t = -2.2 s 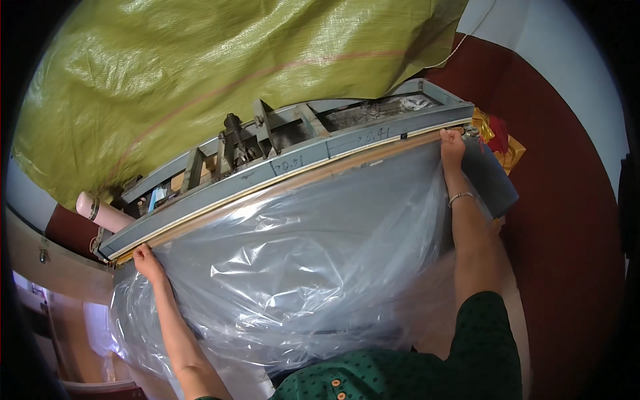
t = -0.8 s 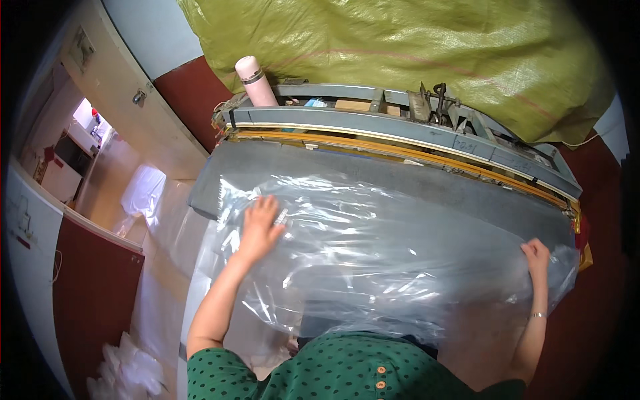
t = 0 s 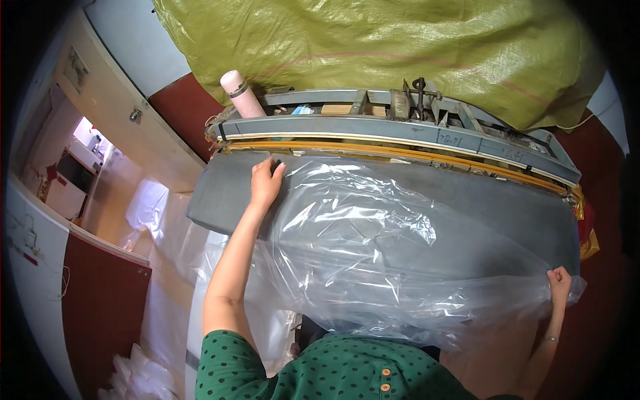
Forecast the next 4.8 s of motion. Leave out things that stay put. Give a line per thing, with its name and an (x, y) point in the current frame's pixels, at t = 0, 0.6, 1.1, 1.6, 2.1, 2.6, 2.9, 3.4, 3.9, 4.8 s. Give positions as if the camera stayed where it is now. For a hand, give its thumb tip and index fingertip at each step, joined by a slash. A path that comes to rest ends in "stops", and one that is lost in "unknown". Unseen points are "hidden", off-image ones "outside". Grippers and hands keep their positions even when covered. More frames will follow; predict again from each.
large clear plastic bag: (370, 255) (396, 267) (418, 278) (427, 281) (429, 284) (437, 270) (420, 248) (400, 249) (395, 250) (383, 249)
left hand: (284, 171)/(275, 162) (358, 228)/(360, 195) (391, 196)/(400, 183) (396, 180)/(391, 175) (413, 180)/(401, 170) (369, 142)/(368, 148) (279, 141)/(279, 147) (269, 153)/(270, 159) stops
right hand: (551, 272)/(554, 278) (552, 300)/(555, 304) (542, 334)/(546, 339) (534, 347)/(538, 348) (533, 353)/(535, 356) (569, 306)/(565, 309) (561, 220)/(559, 224) (460, 203)/(466, 171) (420, 195)/(420, 186) (411, 191)/(413, 170)

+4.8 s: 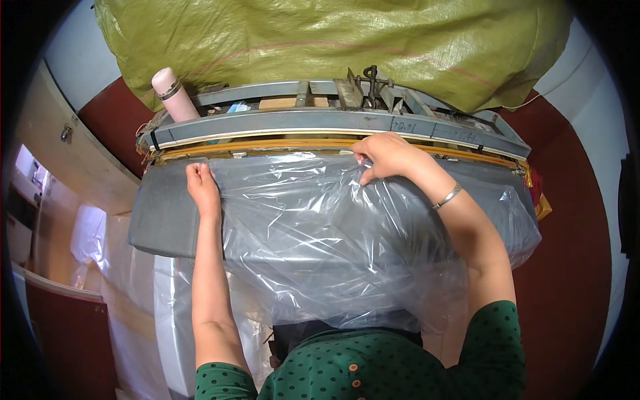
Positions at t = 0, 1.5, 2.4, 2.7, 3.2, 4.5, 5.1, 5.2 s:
large clear plastic bag: (345, 245) (346, 231) (355, 226) (356, 225) (357, 228) (369, 254) (352, 258) (352, 259)
left hand: (204, 163)/(206, 169) (220, 144)/(218, 150) (218, 145)/(216, 153) (216, 146)/(212, 151) (203, 152)/(202, 155) (245, 188)/(232, 174) (267, 209)/(262, 180) (269, 214)/(264, 181)
right hand: (366, 182)/(365, 160) (368, 144)/(381, 145) (399, 146)/(406, 151) (403, 146)/(414, 149) (415, 148)/(422, 149) (459, 208)/(461, 207) (467, 255)/(474, 253) (465, 246)/(473, 241)

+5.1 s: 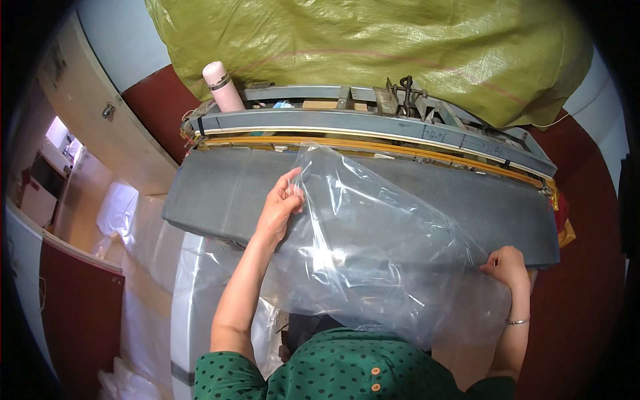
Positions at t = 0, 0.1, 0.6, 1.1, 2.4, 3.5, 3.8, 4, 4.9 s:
large clear plastic bag: (375, 255) (375, 255) (365, 249) (375, 240) (377, 241) (397, 269) (332, 267) (319, 237) (289, 243)
left hand: (301, 199)/(299, 172) (302, 203)/(301, 174) (299, 150)/(298, 146) (309, 140)/(310, 142) (305, 181)/(300, 177) (287, 265)/(283, 258) (139, 217)/(137, 217) (137, 174)/(133, 179) (168, 225)/(163, 222)
right hand: (485, 267)/(492, 266) (484, 257)/(492, 253) (421, 202)/(426, 199) (441, 176)/(446, 180) (442, 180)/(445, 183) (498, 144)/(494, 146) (535, 193)/(533, 198) (537, 206)/(536, 210) (560, 182)/(561, 185)

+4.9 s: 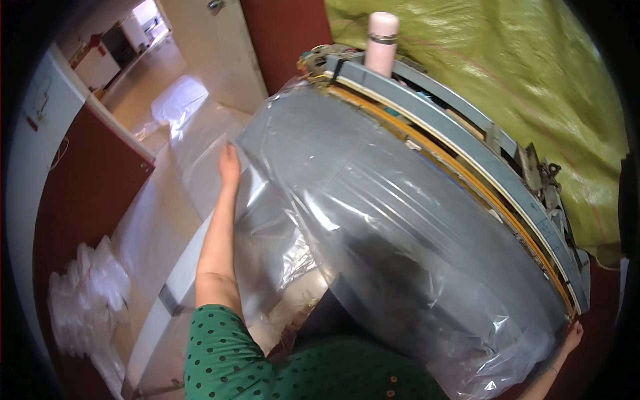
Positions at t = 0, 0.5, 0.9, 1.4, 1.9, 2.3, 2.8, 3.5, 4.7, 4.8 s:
large clear plastic bag: (365, 240) (351, 235) (291, 245) (304, 268) (325, 259) (454, 307) (471, 327) (482, 328) (469, 328) (468, 327)
left hand: (238, 148)/(234, 142) (204, 221)/(205, 221) (210, 277)/(209, 271) (257, 275)/(259, 254) (98, 247)/(70, 246) (348, 326)/(364, 297) (510, 264)/(510, 260) (516, 278)/(529, 256) (423, 259)/(424, 260) (409, 258)/(411, 260)
right hand: (581, 321)/(579, 323) (544, 219)/(545, 216) (290, 253)/(287, 219) (270, 385)/(271, 380) unknown

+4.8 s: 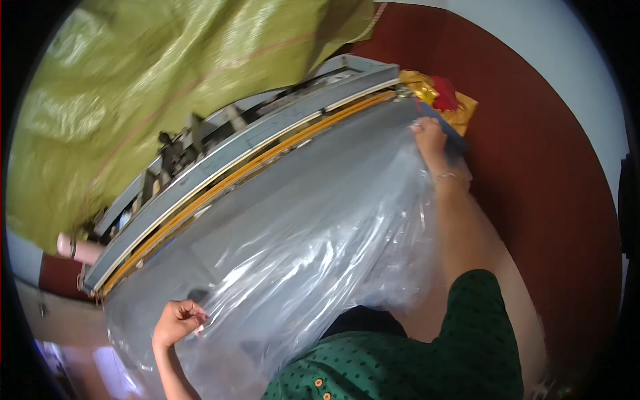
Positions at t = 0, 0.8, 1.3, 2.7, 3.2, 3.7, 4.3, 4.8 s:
large clear plastic bag: (305, 275) (273, 294) (270, 297) (255, 279) (253, 266) (247, 276) (217, 312) (259, 309)
left hand: (202, 320)/(204, 319) (170, 327)/(158, 313) (162, 312)/(150, 297) (123, 271)/(129, 275) (122, 265)/(127, 270) (121, 273)/(121, 274) (131, 326)/(127, 327) (179, 318)/(156, 308)
right hand: (416, 124)/(421, 123) (428, 121)/(433, 121) (430, 121)/(435, 120) (405, 104)/(404, 106) (375, 103)/(379, 106) (384, 100)/(387, 99) (254, 207)/(262, 204) (419, 150)/(430, 151)

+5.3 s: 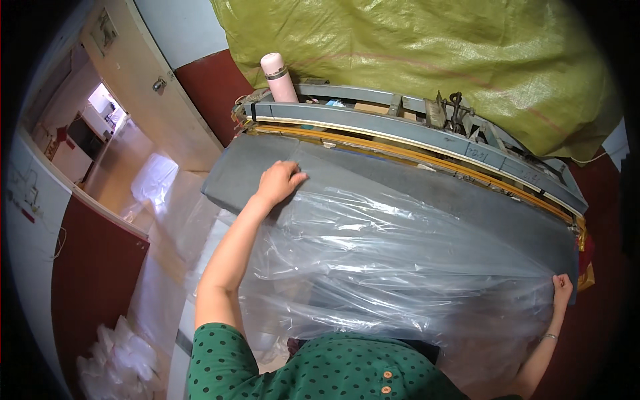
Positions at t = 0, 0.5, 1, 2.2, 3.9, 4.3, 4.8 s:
large clear plastic bag: (375, 265) (385, 265) (407, 247) (409, 249) (421, 276) (401, 281) (403, 267)
left hand: (303, 177)/(296, 167) (297, 164)/(292, 162) (267, 136)/(267, 140) (277, 138)/(274, 138) (458, 174)/(444, 174) (446, 179)/(431, 176) (337, 284)/(341, 278)
right hand: (556, 276)/(558, 284) (562, 273)/(561, 279) (563, 216)/(563, 219) (578, 236)/(582, 235) (507, 230)/(509, 223) (458, 188)/(453, 168) (556, 233)/(555, 228)

